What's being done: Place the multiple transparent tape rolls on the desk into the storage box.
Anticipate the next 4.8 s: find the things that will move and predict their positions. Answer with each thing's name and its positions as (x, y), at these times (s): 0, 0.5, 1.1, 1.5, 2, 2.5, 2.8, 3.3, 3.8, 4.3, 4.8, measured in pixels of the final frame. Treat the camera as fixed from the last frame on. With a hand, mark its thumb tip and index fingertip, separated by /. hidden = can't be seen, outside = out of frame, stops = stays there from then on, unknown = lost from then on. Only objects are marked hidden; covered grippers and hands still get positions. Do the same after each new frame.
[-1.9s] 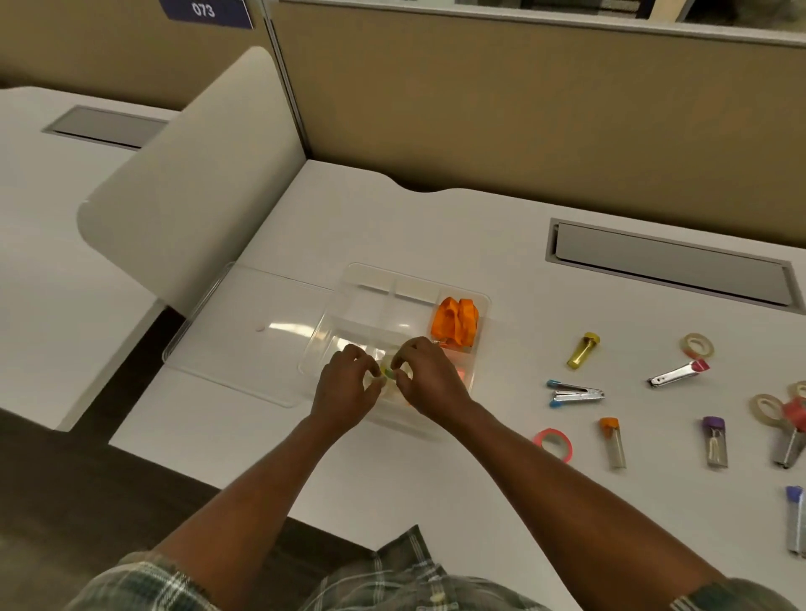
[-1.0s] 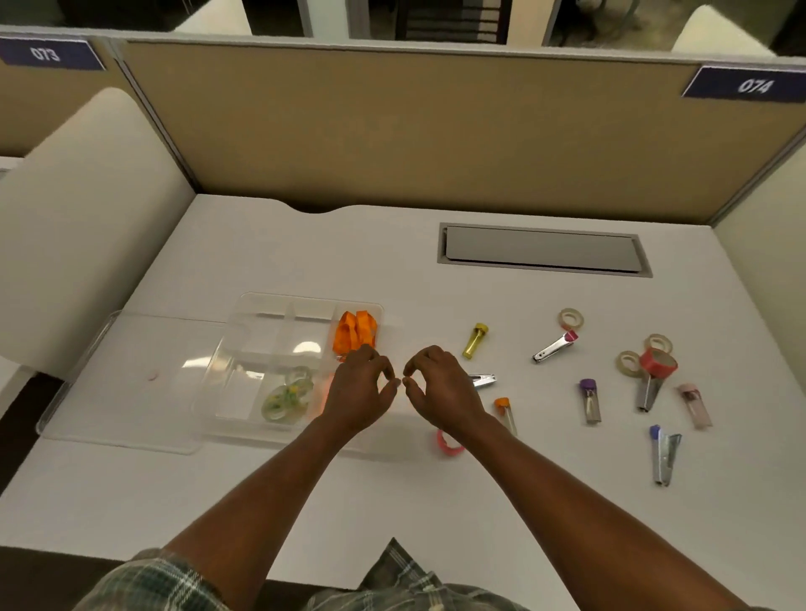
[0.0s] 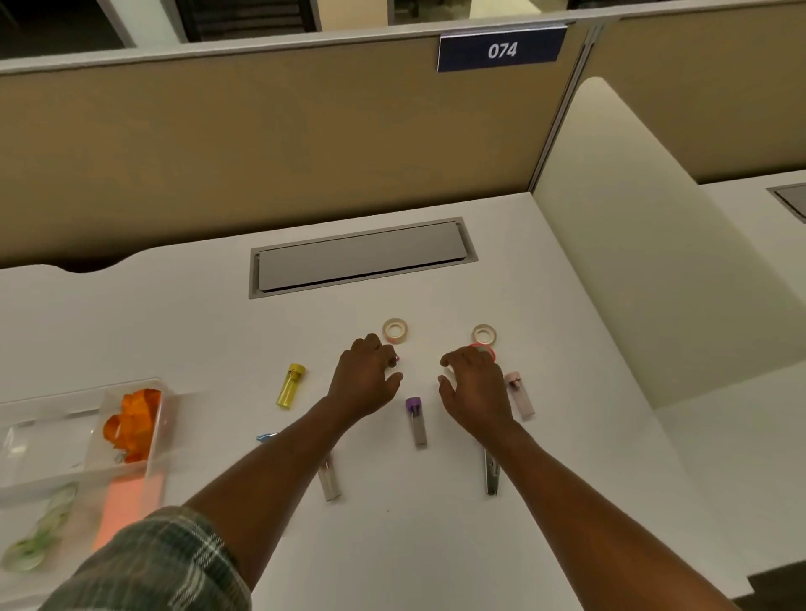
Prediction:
clear tape roll: (395, 330) (395, 330) (391, 345) (324, 377) (207, 434) (16, 524) outside (24, 537) hidden hidden hidden
clear tape roll: hidden hidden (425, 358) (418, 352) (242, 413) (61, 496) (54, 515) (54, 505) stops
left hand: (399, 374)/(391, 362) (409, 373)/(400, 351) (409, 373)/(400, 359) (378, 349)/(377, 344) (183, 433)/(187, 419) outside outside (41, 579)/(39, 562) (89, 564)/(61, 548) (263, 469)/(252, 452) (395, 420)/(386, 402)
right hand: (444, 379)/(446, 365) (447, 375)/(443, 354) (419, 364)/(430, 339) (417, 348)/(415, 340) (230, 404)/(214, 416) (3, 530)/(24, 501) (9, 550)/(8, 527) (42, 527)/(33, 502) (113, 516)/(106, 489) (280, 458)/(273, 430) (422, 401)/(420, 385)

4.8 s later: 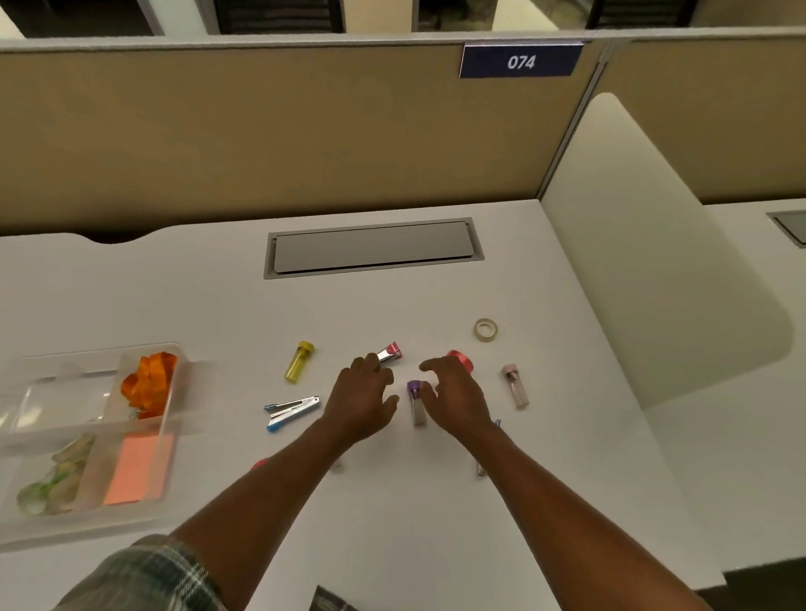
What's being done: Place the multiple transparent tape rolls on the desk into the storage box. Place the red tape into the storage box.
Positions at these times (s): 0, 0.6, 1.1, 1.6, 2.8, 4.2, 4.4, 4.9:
clear tape roll: (485, 329) (481, 325) (460, 323) hidden (73, 496) hidden hidden hidden
red tape roll: (259, 465) (259, 465) (259, 465) (259, 465) hidden (222, 468) (183, 462) (254, 469)
left hand: (397, 397)/(389, 381) (408, 392)/(403, 378) (405, 370)/(399, 372) (371, 419)/(380, 440) (75, 492)/(89, 500) (104, 455)/(103, 428) (141, 437)/(184, 446) (241, 433)/(266, 455)
right hand: (424, 382)/(423, 367) (488, 351)/(474, 324) (445, 332)/(462, 314) (368, 454)/(381, 421) (222, 508)/(240, 465) (199, 475)/(216, 441) (158, 475)/(181, 431) (300, 435)/(317, 400)

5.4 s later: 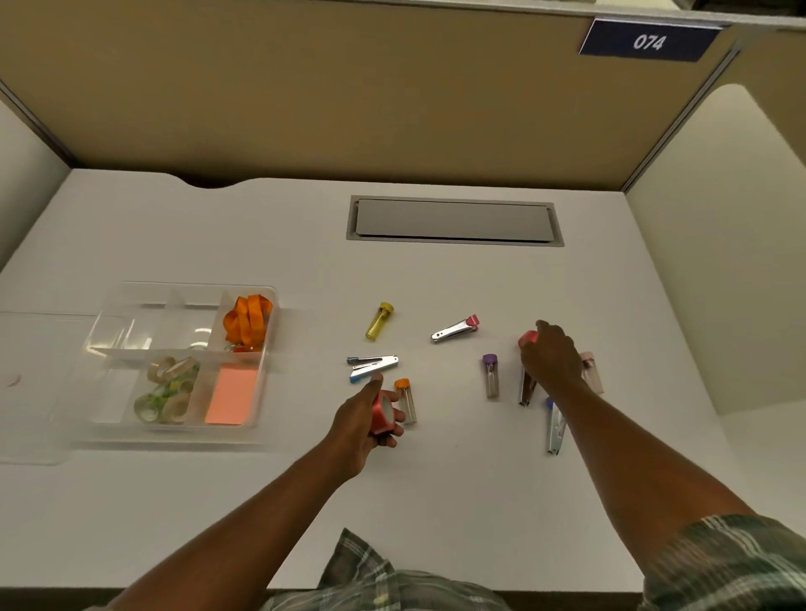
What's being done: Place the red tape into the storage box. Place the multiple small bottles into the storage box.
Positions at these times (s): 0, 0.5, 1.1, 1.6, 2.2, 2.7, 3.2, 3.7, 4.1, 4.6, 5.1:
red tape roll: (382, 415) (362, 415) (239, 377) (197, 322) (193, 314) stops
red tape roll: (529, 340) (468, 333) (258, 370) (194, 333) (199, 338) stops
small bottle with orange cap: (405, 401) (405, 401) (405, 401) (405, 401) (405, 401) (405, 401) (405, 401) (405, 401) (407, 387) (350, 367) (193, 364)
small bottle with purple cap: (491, 377) (491, 377) (491, 377) (491, 377) (491, 377) (491, 377) (491, 377) (491, 377) (448, 370) (389, 361) (257, 352)
left hand: (381, 380)/(397, 403) (354, 389)/(373, 402) (207, 368)/(217, 369) (159, 301)/(171, 313) (142, 285)/(173, 304) (246, 316)/(259, 335) (370, 364)/(372, 377) (422, 387)/(395, 368) (411, 391)/(395, 374) (349, 361)/(358, 362) (180, 322)/(223, 341)
right hand: (536, 336)/(539, 333) (457, 333)/(469, 327) (246, 358)/(248, 354) (175, 327)/(190, 308) (187, 316)/(197, 304) (264, 359)/(261, 350) (404, 395)/(401, 393) (484, 391)/(486, 357) (486, 374)/(485, 352) (383, 343)/(377, 342) (226, 329)/(220, 340)

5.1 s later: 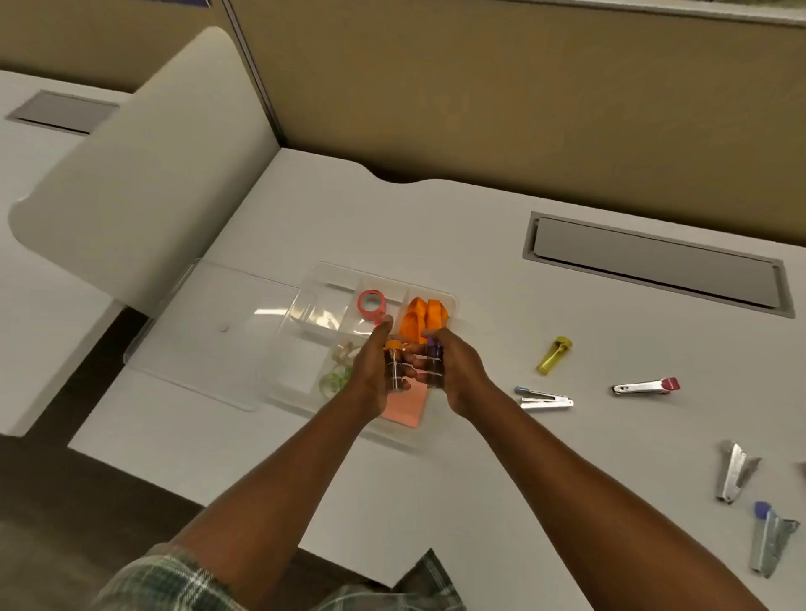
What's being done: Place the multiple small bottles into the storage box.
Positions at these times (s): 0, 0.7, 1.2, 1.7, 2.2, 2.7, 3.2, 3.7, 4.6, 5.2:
small bottle with orange cap: (394, 363) hidden hidden (326, 350) stops
small bottle with purple cap: (435, 359) (304, 351) (298, 356) (291, 362) stops
small yellow bottle: (554, 355) (554, 355) (554, 355) (554, 355) (554, 355) (554, 355) (554, 355) (566, 348) (516, 382) (332, 370)
small bottle with pink cap: outside outside outside outside outside outside outside (730, 450) (580, 409) (353, 367)
metal clip with violet tips: (772, 539) (772, 539) (772, 539) (772, 539) (772, 539) (755, 511) (722, 511) stops
left hand: (386, 318)/(410, 342) (284, 301)/(313, 334) (326, 291)/(333, 308) (515, 339)/(511, 361) (651, 418)/(623, 441) (702, 459)/(665, 472) (684, 450)/(648, 466) (602, 393)/(584, 367) (524, 392)/(518, 368) (315, 348)/(331, 356)
right hand: (423, 335)/(412, 343) (295, 317)/(280, 335) (348, 318)/(343, 324) (535, 376)/(526, 369) (694, 470)/(717, 450) (757, 523)/(781, 505) (796, 500)/outside (799, 509)/(805, 471) (585, 398)/(577, 388) (344, 356)/(338, 354)

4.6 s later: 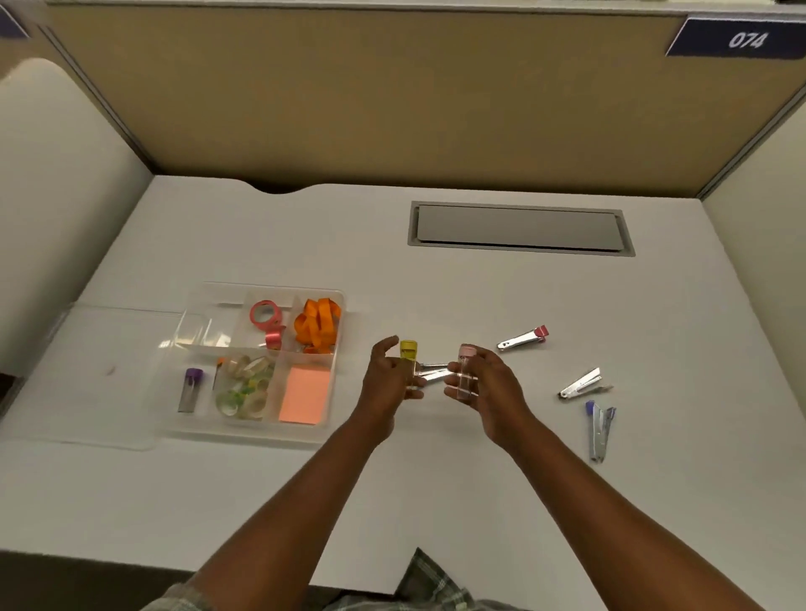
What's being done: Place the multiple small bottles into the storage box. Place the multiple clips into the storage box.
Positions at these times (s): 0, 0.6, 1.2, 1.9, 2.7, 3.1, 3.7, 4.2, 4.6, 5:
small yellow bottle: (408, 359) (225, 386) (203, 386) stops
small bottle with pink cap: (466, 370) (248, 379) (192, 373) (193, 387) stops
metal clip with light blue tips: (433, 373) (433, 373) (433, 373) (433, 373) (465, 384) (479, 412) (438, 426) (302, 395) (208, 346) (208, 318)
metal clip with violet tips: (600, 431) (600, 431) (600, 431) (600, 431) (593, 416) (581, 414) (468, 420) (336, 394) (245, 342) (220, 312)
left hand: (407, 365)/(401, 344) (189, 366)/(213, 371) (151, 346)/(177, 356) (354, 340)/(361, 346) (443, 403)/(450, 388) (475, 424)/(472, 398) (445, 402)/(432, 396) (280, 342)/(310, 368) (182, 295)/(209, 320) (179, 269)/(212, 293)
right hand: (458, 358)/(453, 351) (225, 368)/(221, 368) (185, 361)/(176, 366) (361, 343)/(357, 349) (586, 418)/(604, 405) (581, 432)/(600, 407) (465, 408)/(456, 409) (318, 385)/(301, 387) (226, 321)/(215, 326) (206, 289)/(198, 301)

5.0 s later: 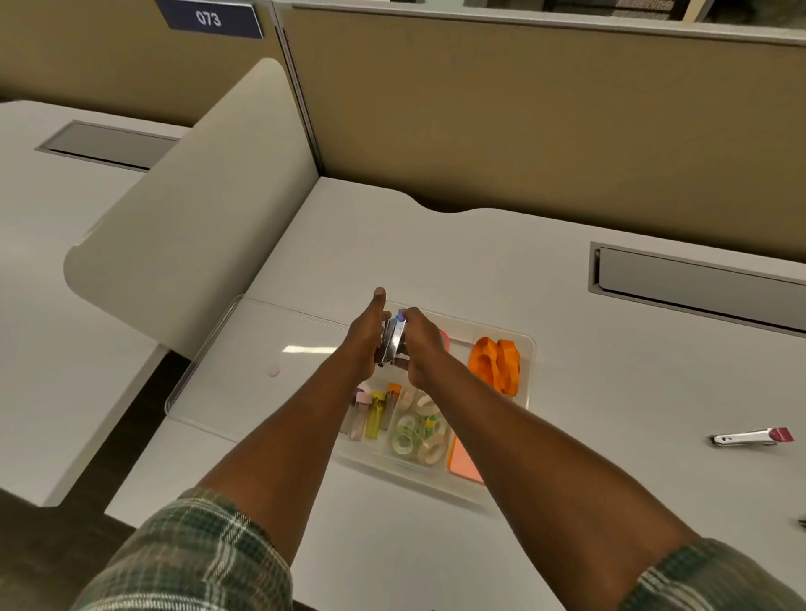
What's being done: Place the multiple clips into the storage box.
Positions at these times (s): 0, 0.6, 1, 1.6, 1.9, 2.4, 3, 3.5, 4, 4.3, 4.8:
metal clip with violet tips: (397, 336) (406, 352) stops
metal clip with pink tip: (752, 437) (752, 437) (752, 437) (752, 437) (753, 438) (730, 464) (631, 462) (451, 389) (379, 344) (389, 343) (387, 348)
metal clip with white tips: (801, 522) (801, 522) (801, 522) outside outside (800, 513) (655, 475) (488, 388) (405, 342) (401, 345) (399, 350)
left hand: (382, 290)/(398, 317) (417, 294)/(421, 313) (586, 347)/(575, 366) (790, 478)/(765, 437) (774, 495)/(742, 461) (715, 474)/(713, 458) (638, 478)/(638, 472) (464, 377)/(473, 374) (385, 319)/(392, 325) (387, 319)/(396, 326) (376, 353)/(357, 336)
right hand: (401, 314)/(386, 324) (436, 314)/(421, 321) (591, 377)/(573, 380) outside outside outside (679, 459)/(656, 452) (494, 376)/(472, 370) (407, 320)/(396, 327) (401, 315)/(392, 323) (462, 352)/(465, 333)

